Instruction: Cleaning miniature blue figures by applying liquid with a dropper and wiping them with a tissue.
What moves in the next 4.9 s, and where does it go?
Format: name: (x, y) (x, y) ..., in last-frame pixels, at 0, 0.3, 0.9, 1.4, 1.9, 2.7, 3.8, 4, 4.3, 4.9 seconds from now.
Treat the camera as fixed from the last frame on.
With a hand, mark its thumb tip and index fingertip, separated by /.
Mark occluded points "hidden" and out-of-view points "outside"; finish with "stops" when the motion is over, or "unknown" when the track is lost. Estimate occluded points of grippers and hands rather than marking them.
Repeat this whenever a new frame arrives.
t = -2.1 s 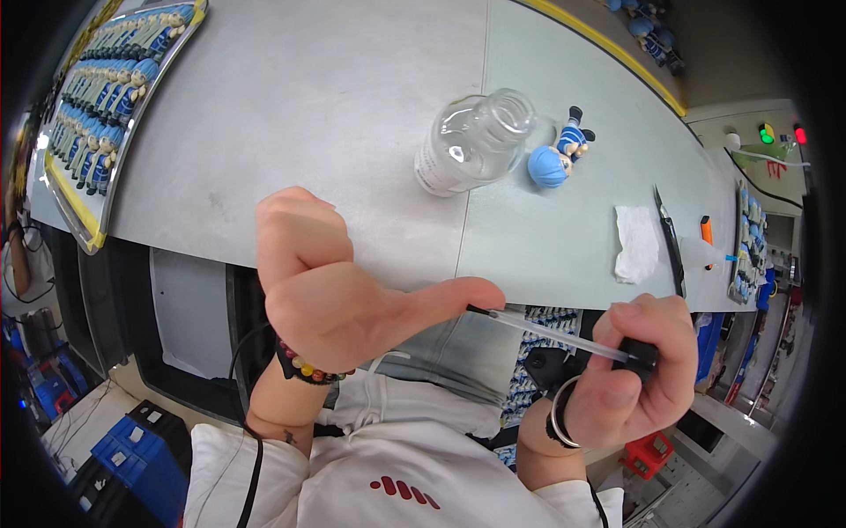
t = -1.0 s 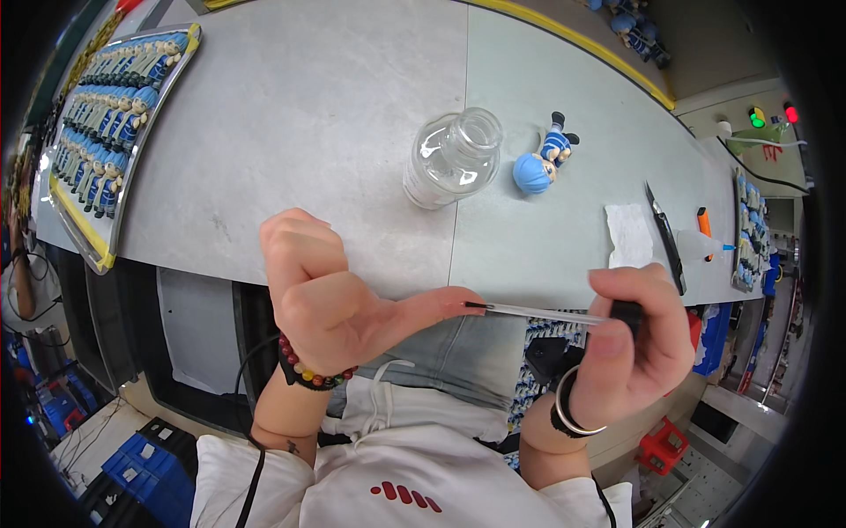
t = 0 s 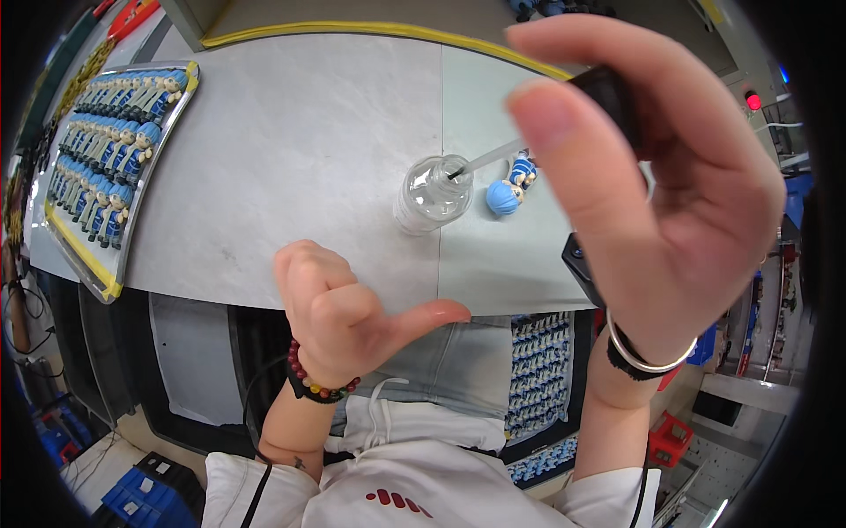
black bottle cap with applicator brush: (604, 106) (458, 161) stops
white tissue: (597, 245) (597, 245) (564, 320) (517, 367) (498, 373) hidden (571, 359) (600, 326) (562, 244) (562, 244)
left hand: (452, 316)/(356, 320) (452, 323)/(358, 318) (505, 360)/(437, 372) (487, 384)/(477, 375) (483, 391)/(492, 377) (493, 405)/(494, 406) (510, 414)/(480, 397) (509, 416)/(480, 397) (484, 387)/(463, 381) (454, 365)/(420, 399)
right hand: (527, 101)/(543, 33) (623, 179)/(635, 124) (571, 328)/(580, 324) (510, 378)/(499, 352) (491, 381)/(483, 369) (486, 399)/(478, 399) (577, 346)/(554, 340) (622, 314)/(596, 303) (586, 254)/(605, 214) (482, 227)/(505, 159)

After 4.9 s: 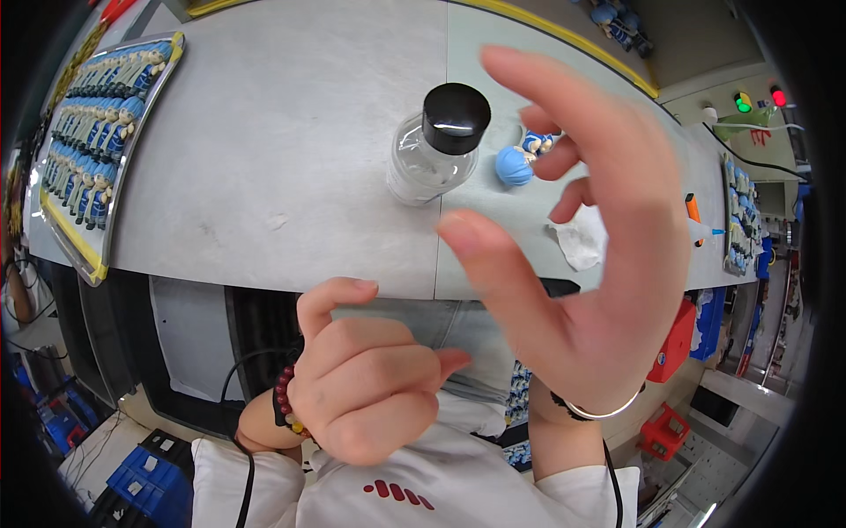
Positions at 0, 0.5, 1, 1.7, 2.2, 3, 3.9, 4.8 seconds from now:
black bottle cap with applicator brush: (456, 117) (493, 109) (688, 374) (624, 358) (754, 287) (480, 117) stops
white tissue: (580, 238) (580, 238) (580, 238) (580, 238) (580, 238) (580, 238) (512, 369) (498, 397)
left hand: (457, 357)/(416, 397) (464, 370)/(392, 410) (467, 330)/(377, 321) (474, 328)/(420, 325) (466, 319)/(398, 346) (457, 304)/(385, 311) (495, 357)/(472, 395) (514, 390)/(489, 420)
right hand: (502, 200)/(534, 115) (463, 130)/(487, 54) (673, 440)/(728, 315) (610, 426)/(644, 328) (771, 340)/(787, 217) (608, 191)/(627, 107) (533, 383)/(551, 362) (500, 390)/(479, 379)

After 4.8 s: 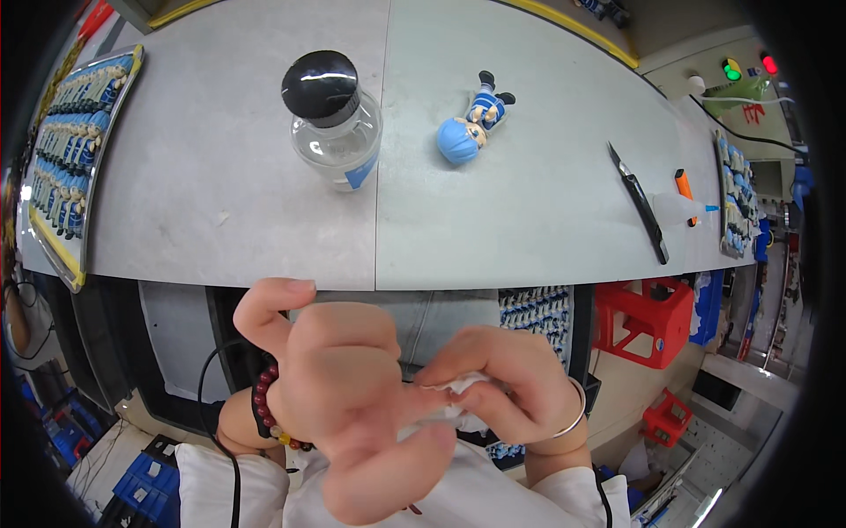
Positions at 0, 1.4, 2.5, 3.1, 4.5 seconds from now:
white tissue: (457, 396) (536, 404) (607, 202) (567, 212) (556, 202)
left hand: (472, 390)/(416, 427) (456, 397)/(398, 429) (420, 370)/(385, 432) (305, 377)/(373, 440) (374, 448)/(387, 469)
right hand: (455, 390)/(431, 377) (519, 386)/(498, 372) (611, 202)/(613, 162) (555, 217)/(578, 170) (576, 235)/(581, 221)

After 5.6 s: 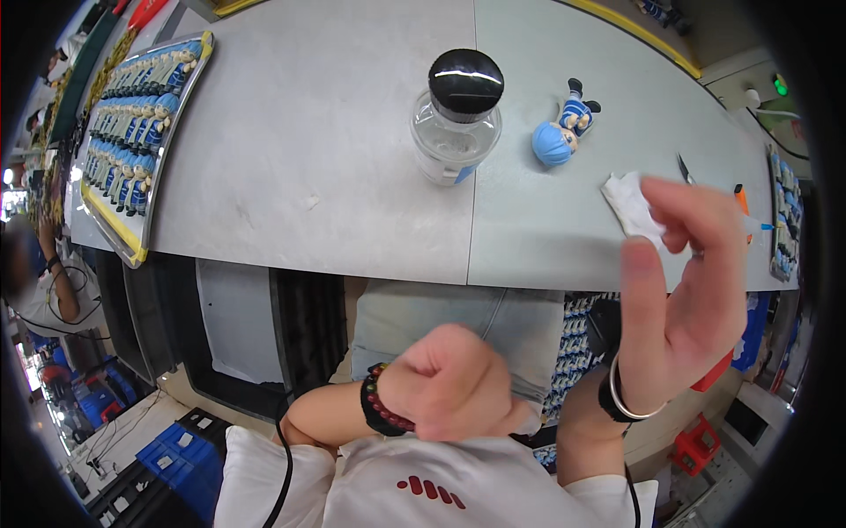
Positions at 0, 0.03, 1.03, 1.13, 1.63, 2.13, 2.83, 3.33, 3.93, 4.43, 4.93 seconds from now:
black bottle cap with applicator brush: (465, 84) (465, 84) (742, 214) (753, 257) (670, 387) (654, 388) (650, 393) (787, 264) (662, 53) (476, 96) (476, 96)
left hand: (425, 393)/(424, 416) (416, 390)/(418, 408) (405, 426)/(423, 442) (403, 415)/(421, 431) (427, 388)/(445, 396) (428, 392)/(445, 397) (425, 392)/(444, 397) (419, 385)/(431, 409) (394, 384)/(408, 400) (440, 426)/(429, 417) (521, 403)/(503, 395)
right hand: (638, 238)/(657, 194) (628, 235)/(651, 175) (727, 277)/(760, 129) (754, 336)/(770, 161) (661, 463)/(670, 360) (651, 450)/(661, 347) (638, 470)/(651, 368) unknown

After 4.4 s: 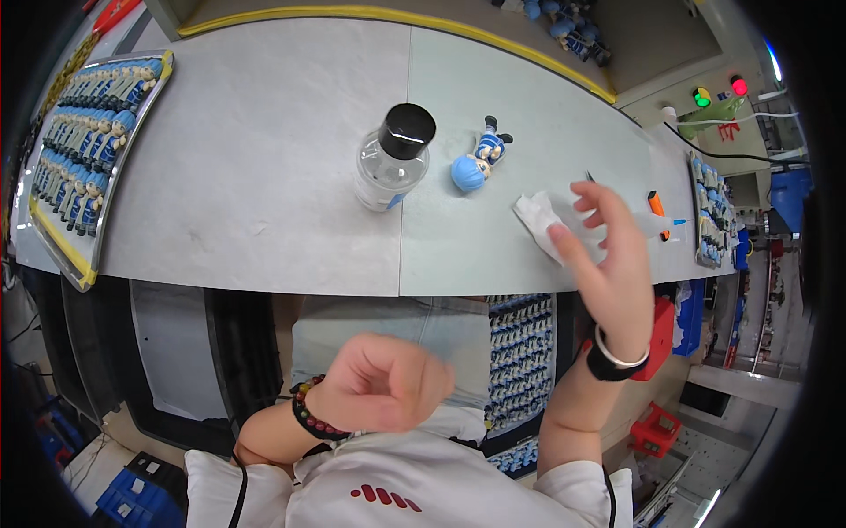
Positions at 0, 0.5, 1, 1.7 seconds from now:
white tissue: (542, 224) (551, 232) (496, 352) (500, 352)
left hand: (399, 419)/(386, 418) (468, 394)/(450, 390) (482, 394)/(463, 387) (469, 383)/(455, 377)
right hand: (568, 229)/(586, 194) (544, 232)/(548, 212) (505, 366)/(519, 342) (511, 377)/(523, 340)

